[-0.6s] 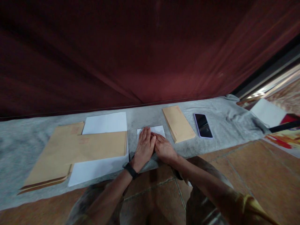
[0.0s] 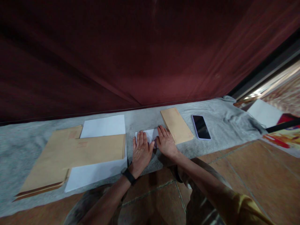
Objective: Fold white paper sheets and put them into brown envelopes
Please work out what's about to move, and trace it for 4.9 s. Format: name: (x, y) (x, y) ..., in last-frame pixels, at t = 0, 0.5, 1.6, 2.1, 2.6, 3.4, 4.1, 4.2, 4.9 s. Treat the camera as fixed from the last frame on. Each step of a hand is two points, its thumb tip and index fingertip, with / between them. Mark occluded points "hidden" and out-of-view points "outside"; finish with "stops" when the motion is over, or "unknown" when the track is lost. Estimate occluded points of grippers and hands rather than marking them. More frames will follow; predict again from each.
left hand: (152, 143)/(146, 133) (150, 146)/(148, 135) (149, 148)/(141, 137) (151, 162)/(141, 146) (156, 170)/(148, 152) (149, 165)/(142, 154) (150, 155)/(148, 144) (150, 153)/(147, 142) (149, 146)/(147, 135)
right hand: (157, 138)/(158, 128) (159, 134)/(154, 127) (152, 143)/(155, 131) (154, 142)/(155, 131) (154, 142)/(156, 131) (156, 146)/(148, 139) (152, 144)/(148, 137) (152, 145)/(148, 137) (153, 146)/(152, 134)

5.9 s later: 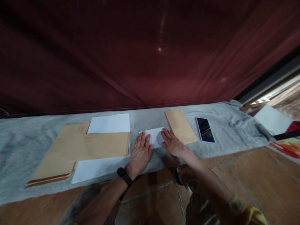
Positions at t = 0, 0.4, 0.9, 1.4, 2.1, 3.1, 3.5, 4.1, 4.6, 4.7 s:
left hand: (151, 146)/(150, 136) (149, 145)/(149, 136) (151, 151)/(154, 143) (150, 151)/(153, 144) (151, 152)/(154, 146) (152, 153)/(155, 147) (152, 153)/(155, 148) (150, 151)/(153, 146) (154, 154)/(152, 142) (156, 156)/(151, 143)
right hand: (163, 143)/(161, 133) (157, 142)/(154, 133) (183, 125)/(187, 120) (181, 127)/(186, 122) (171, 129)/(180, 120) (173, 132)/(179, 121) (174, 133)/(179, 121) (174, 130)/(180, 121) (156, 139)/(152, 132) (154, 140)/(151, 133)

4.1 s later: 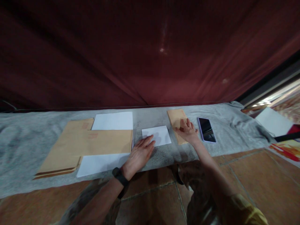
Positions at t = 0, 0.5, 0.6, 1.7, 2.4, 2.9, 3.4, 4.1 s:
left hand: (152, 148)/(156, 143) (157, 151)/(154, 140) (158, 154)/(154, 140) (158, 160)/(146, 144) (147, 152)/(147, 138) (131, 154)/(129, 134) (132, 151)/(128, 134) (133, 149)/(131, 129)
right hand: (176, 129)/(182, 121) (158, 137)/(154, 131) (157, 138)/(154, 131) (158, 145)/(157, 132) (159, 143)/(157, 132) (158, 138)/(156, 132) (137, 145)/(128, 141) (135, 142)/(129, 140)

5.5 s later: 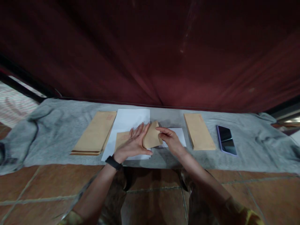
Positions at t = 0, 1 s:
left hand: (151, 154)/(148, 125) (150, 148)/(152, 125)

